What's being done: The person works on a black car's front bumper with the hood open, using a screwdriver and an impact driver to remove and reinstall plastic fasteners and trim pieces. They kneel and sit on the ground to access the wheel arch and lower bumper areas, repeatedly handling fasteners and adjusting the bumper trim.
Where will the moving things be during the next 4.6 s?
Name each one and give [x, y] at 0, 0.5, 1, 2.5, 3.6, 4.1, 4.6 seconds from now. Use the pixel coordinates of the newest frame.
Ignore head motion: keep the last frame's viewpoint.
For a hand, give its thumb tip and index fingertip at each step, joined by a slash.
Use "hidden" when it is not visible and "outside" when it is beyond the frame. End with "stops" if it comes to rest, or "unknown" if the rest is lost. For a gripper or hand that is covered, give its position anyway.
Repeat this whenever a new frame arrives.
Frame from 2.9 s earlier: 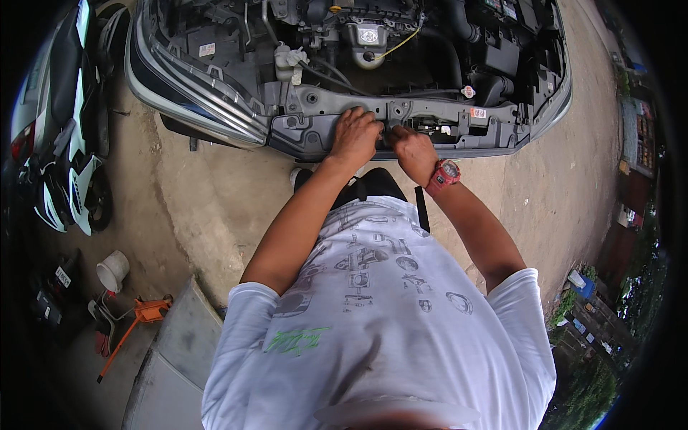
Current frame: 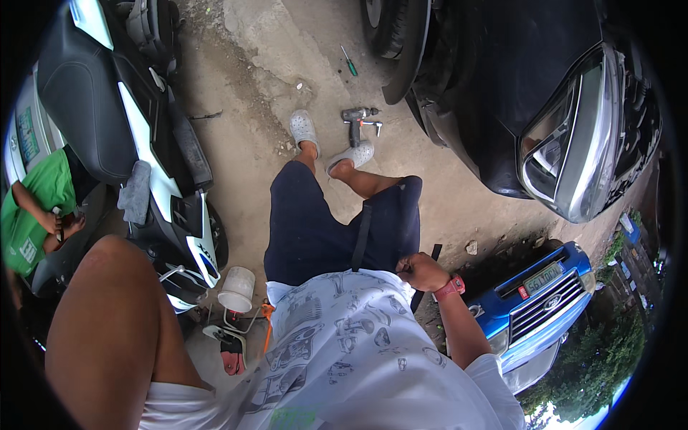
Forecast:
black wheel arch trim: [410, 59] [410, 59] [410, 59] [410, 59] [410, 59] [406, 66] [401, 75]
right hand: [398, 273]/[399, 270] [369, 140]/[373, 133] [363, 128]/[369, 122] [642, 160]/[658, 178] unknown

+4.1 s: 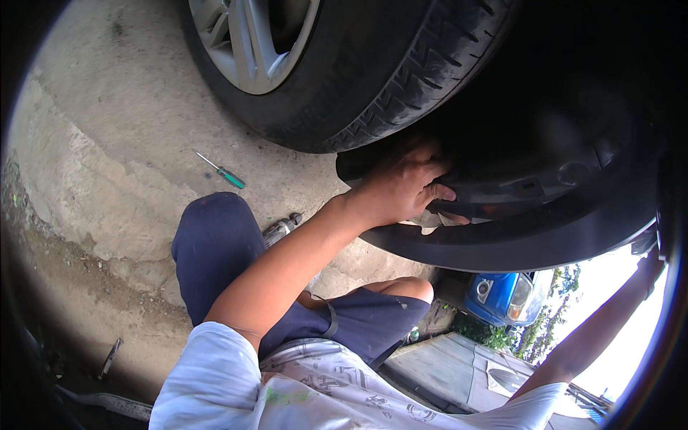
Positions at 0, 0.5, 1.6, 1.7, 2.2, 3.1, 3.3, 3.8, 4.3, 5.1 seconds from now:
black wheel arch trim: [452, 200] [466, 235] [466, 235] [466, 235] [466, 235] [519, 255] [515, 257] [529, 250] [539, 245] [534, 244]
left hand: [449, 196]/[444, 176] [442, 191]/[439, 163] [435, 175]/[390, 159] [419, 167]/[373, 147] [412, 180]/[394, 172] [444, 179]/[445, 167] [442, 182]/[442, 167] [416, 159]/[420, 149] [392, 185]/[393, 164] [437, 171]/[439, 164]

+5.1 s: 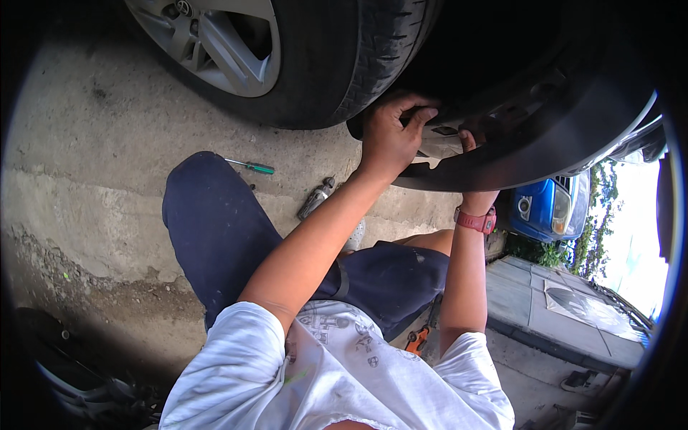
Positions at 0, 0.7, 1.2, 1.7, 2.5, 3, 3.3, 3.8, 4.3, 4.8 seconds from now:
black wheel arch trim: [532, 159] [527, 165] [528, 169] [523, 173] [529, 167] [531, 165] [530, 167] [511, 162] [459, 173] [459, 173]
left hand: [433, 110]/[433, 103] [434, 110]/[434, 104] [438, 112]/[435, 110] [438, 116]/[440, 110] [439, 114]/[437, 108] [439, 114]/[435, 111] [438, 114]/[433, 111] [447, 114]/[432, 95] [405, 165]/[401, 137] [182, 75]/[193, 75]
right hand: [459, 135]/[471, 123] [460, 133]/[475, 124] [462, 135]/[465, 126] [456, 135]/[494, 126] [463, 137]/[469, 121] [461, 137]/[467, 127] [451, 137]/[482, 129] [456, 140]/[476, 127] [485, 143]/[540, 164] [258, 200]/[262, 191]

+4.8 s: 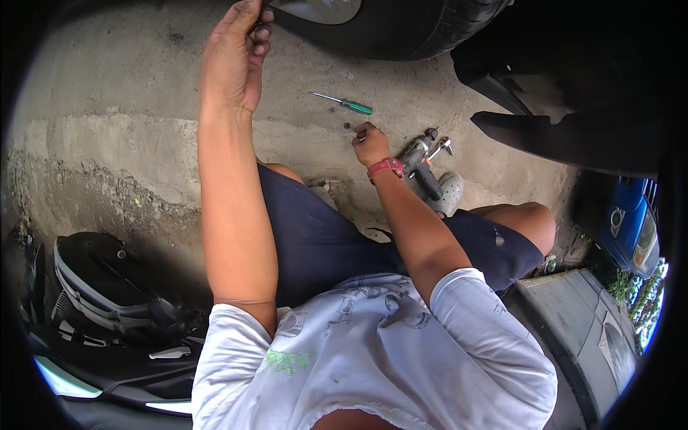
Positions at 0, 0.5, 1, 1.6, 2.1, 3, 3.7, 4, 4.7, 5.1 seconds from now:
small black plastic fasteners: [347, 126] [343, 122] [338, 109] [419, 263] hidden hidden hidden hidden hidden hidden
left hand: outside [215, 24]/[237, 17] [241, 9]/[257, 5] [278, 106]/[271, 104] [551, 393]/[554, 356] [625, 334]/[623, 315] unknown
right hand: [352, 140]/[358, 131] [344, 127]/[348, 118] [332, 114]/[336, 106] [366, 196]/[358, 188] [558, 402]/[560, 390] [655, 260]/[653, 250] unknown

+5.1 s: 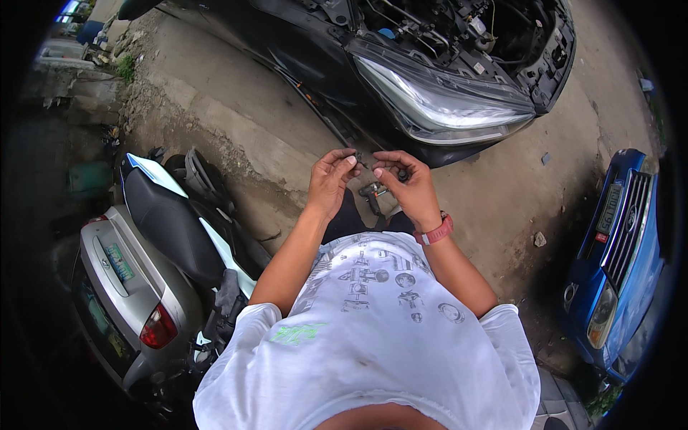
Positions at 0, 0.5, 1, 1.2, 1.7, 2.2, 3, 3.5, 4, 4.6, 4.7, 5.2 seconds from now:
small black plastic clip: [358, 157] [327, 26] [338, 27] hidden hidden hidden hidden hidden hidden hidden hidden hidden
small black plastic fasteners: [401, 173] [434, 202] [423, 229] [434, 227] [436, 226] [440, 218] [436, 222] [436, 240] [438, 240] [440, 230] [438, 236] [428, 246]
left hand: [350, 158]/[352, 151] [323, 28]/[326, 23] [334, 29]/[340, 24] [333, 32]/[339, 28] [327, 33]/[336, 31] [332, 32]/[334, 28] [327, 36]/[322, 28] [324, 31]/[342, 14] [328, 32]/[345, 20] [337, 30]/[345, 16] [339, 30]/[346, 15] [335, 36]/[348, 19]
right hand: [377, 173]/[376, 159] [432, 202]/[433, 199] [427, 226]/[427, 225] [436, 224]/[436, 223] [438, 225]/[438, 223] [443, 217]/[442, 215] [437, 221]/[435, 220] [437, 239]/[435, 240] [439, 238]/[437, 239] [441, 228]/[439, 228] [438, 234]/[437, 235] [431, 244]/[429, 244]

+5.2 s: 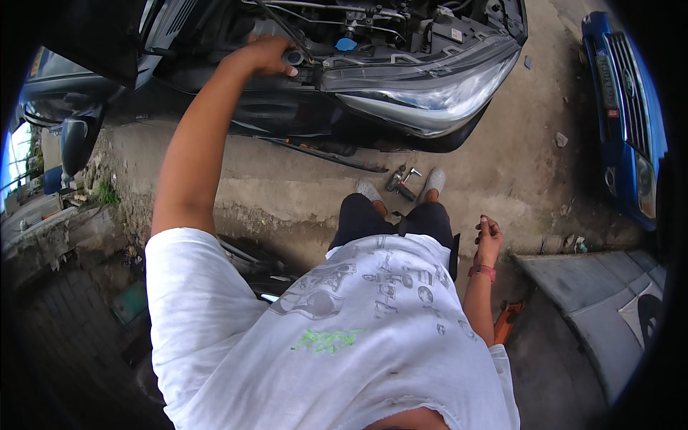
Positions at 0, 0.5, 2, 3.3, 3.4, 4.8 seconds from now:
small black plastic fasteners: [482, 220] [500, 196] [546, 16] outside outside hidden
left hand: [292, 75]/[291, 47] [377, 169]/[357, 157] [547, 18]/[545, 12] [520, 6]/[513, 6] [519, 6]/[513, 6] [535, 54]/[531, 59]
right hand: [484, 218]/[481, 217] [504, 198]/[501, 192] [546, 18]/[542, 16] outside outside [523, 7]/[524, 9]

